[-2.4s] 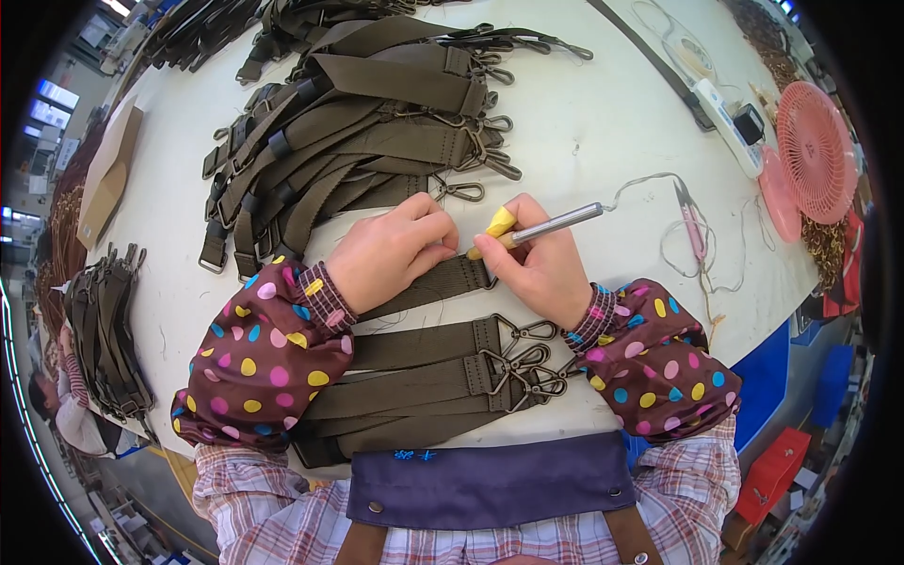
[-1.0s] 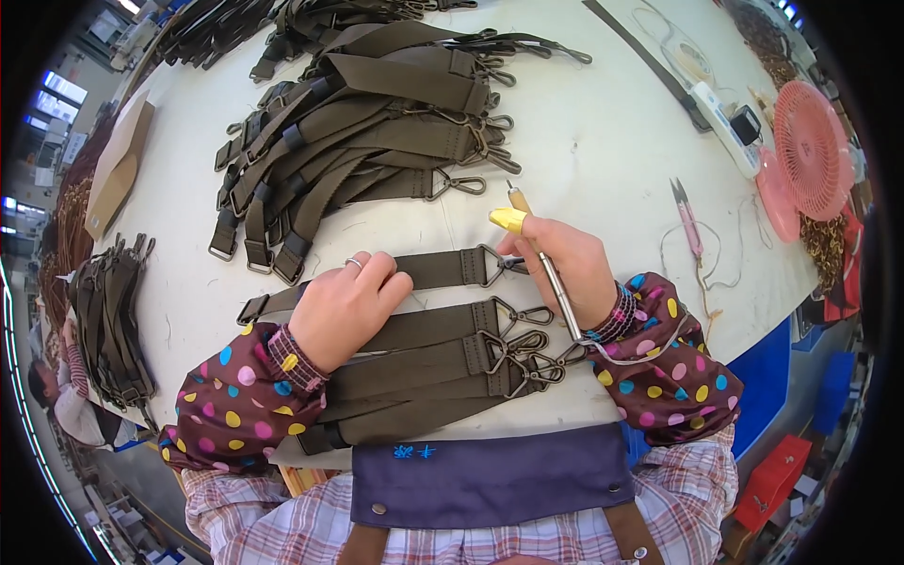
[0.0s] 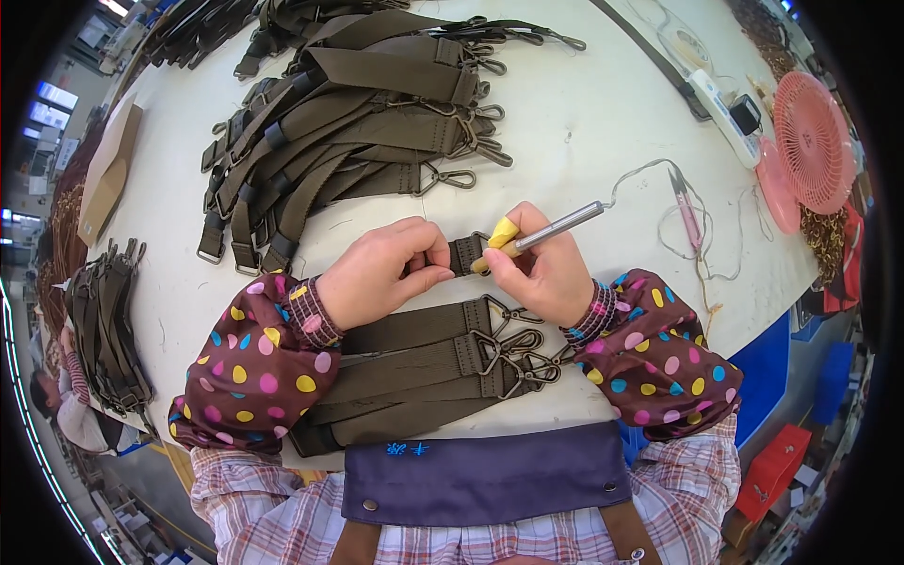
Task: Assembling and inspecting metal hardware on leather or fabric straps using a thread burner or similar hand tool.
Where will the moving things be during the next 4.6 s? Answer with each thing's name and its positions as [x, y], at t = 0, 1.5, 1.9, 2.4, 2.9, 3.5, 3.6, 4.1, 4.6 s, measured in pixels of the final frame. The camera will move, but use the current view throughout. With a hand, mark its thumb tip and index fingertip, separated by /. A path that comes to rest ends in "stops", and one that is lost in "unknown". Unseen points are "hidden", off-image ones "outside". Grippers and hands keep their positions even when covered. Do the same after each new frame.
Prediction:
silver thread burner pen: [545, 233] [551, 229] [553, 227] [542, 217] [542, 218] [559, 216] [552, 216] [547, 216] [554, 252]
right hand: [485, 256]/[501, 242] [491, 252]/[507, 238] [492, 247]/[508, 235] [482, 232]/[498, 219] [482, 231]/[498, 218] [494, 226]/[514, 212] [489, 229]/[508, 213] [485, 230]/[506, 214] [501, 239]/[509, 215]

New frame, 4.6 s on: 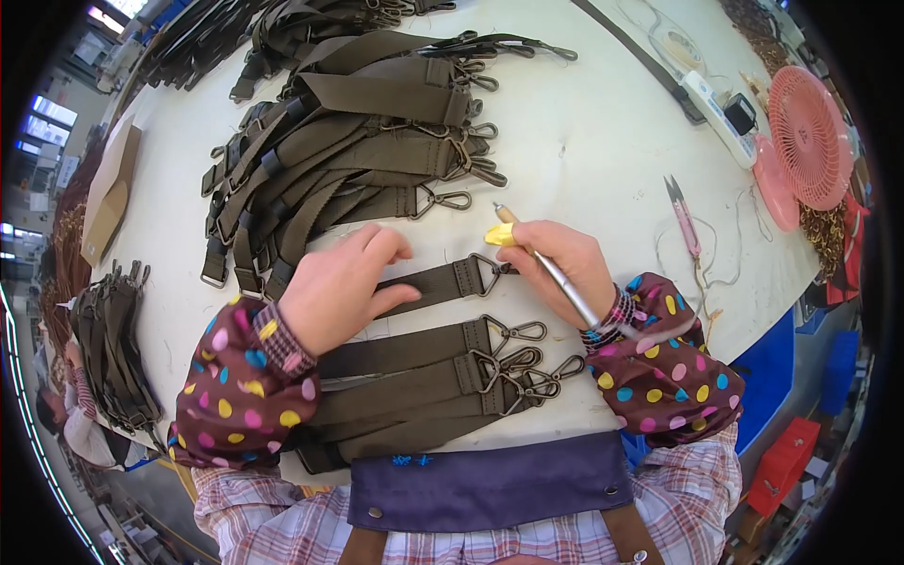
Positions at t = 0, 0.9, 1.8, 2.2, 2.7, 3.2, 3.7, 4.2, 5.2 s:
silver thread burner pen: [551, 268] [577, 250] [513, 265] [508, 271] [522, 266] [526, 236] stops
olive webbing strap with metal clasp: [418, 288] [400, 382] stops
olive webbing strap with metal clasp: [376, 95] [348, 92] [380, 302] [373, 305] [383, 297] [402, 291] [404, 291] [406, 291] [388, 308]
left hand: [411, 292]/[392, 265] [356, 157]/[348, 120] [342, 344]/[362, 319] [341, 334]/[342, 312] [450, 303]/[447, 293] [435, 294]/[421, 286] [435, 292]/[420, 284] [433, 291]/[423, 284] [434, 291]/[435, 277]
right hand: [498, 258]/[506, 234] [535, 240]/[531, 223] [489, 268]/[481, 251] [491, 266]/[480, 254] [491, 256]/[484, 235] [460, 272]/[482, 258] stops

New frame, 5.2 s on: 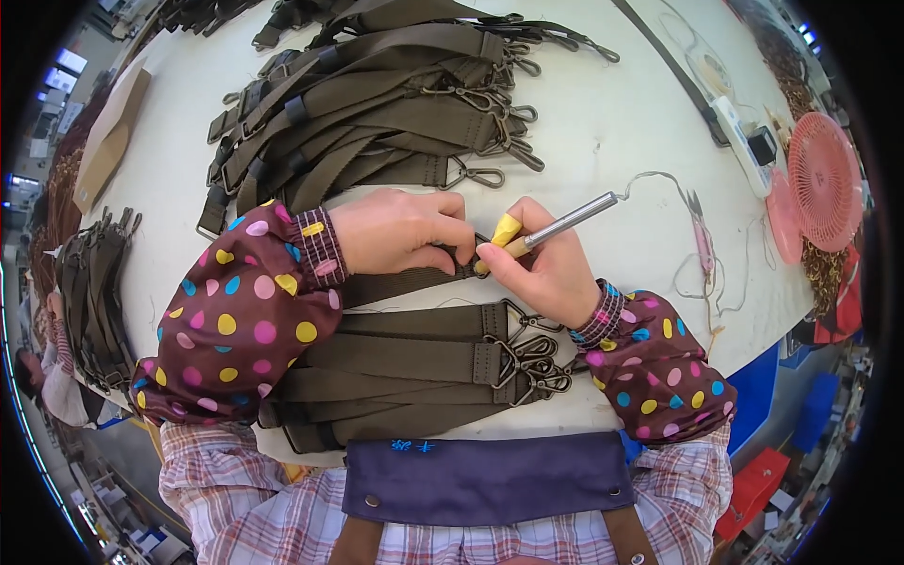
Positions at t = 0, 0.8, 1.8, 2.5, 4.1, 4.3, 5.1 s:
olive webbing strap with metal clasp: [400, 281] [398, 282] [414, 279] [431, 271] stops
left hand: [451, 269]/[454, 254] [459, 264]/[458, 247] [455, 248]/[451, 234] [451, 236]/[442, 222] [437, 250]/[429, 235] [441, 246]/[430, 234] [440, 241]/[428, 234]
right hand: [480, 251]/[504, 242] [476, 260]/[504, 248] [482, 232]/[507, 222] [475, 228]/[500, 218] [472, 229]/[492, 218] stops

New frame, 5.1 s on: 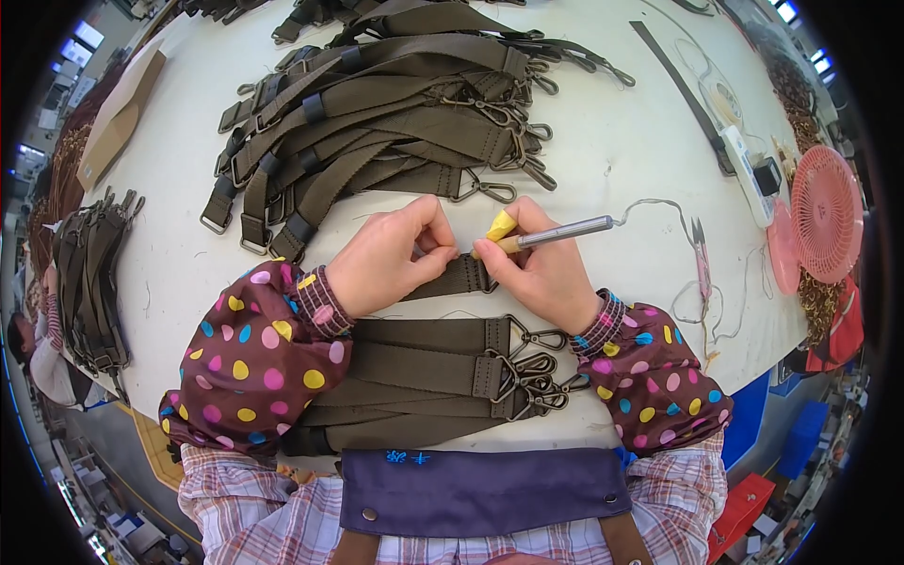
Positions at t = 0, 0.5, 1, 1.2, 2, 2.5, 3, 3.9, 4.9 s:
silver thread burner pen: [548, 236] [564, 276] [548, 292] [548, 287] [556, 256] [553, 256] [568, 247] [560, 252] [553, 242]
olive webbing strap with metal clasp: [431, 284] [431, 282] [403, 258] [411, 282] [418, 275] [419, 275] [443, 269] [432, 290] hidden
left hand: [449, 252]/[437, 244] [456, 271]/[448, 242] [354, 264]/[363, 260] [380, 306]/[387, 295] [441, 281]/[437, 273] [444, 280]/[437, 273] [454, 288]/[463, 260] [461, 280]/[461, 267] unknown
right hand: [477, 246]/[500, 237] [509, 251]/[517, 233] [518, 268]/[517, 252] [519, 269]/[519, 251] [491, 272]/[509, 260] [487, 273]/[506, 259] [502, 262]/[521, 249] [494, 272]/[512, 260] [488, 249]/[506, 237]

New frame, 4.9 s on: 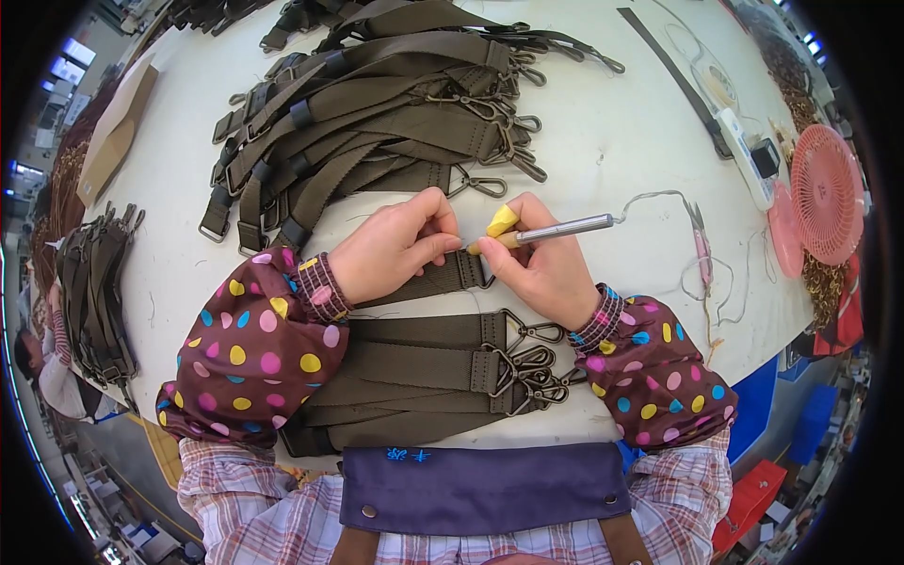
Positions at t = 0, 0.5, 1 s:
silver thread burner pen: [545, 233] [568, 229] [550, 231]
right hand: [480, 243]/[498, 230] [501, 233]/[519, 226] [487, 240]/[505, 228]

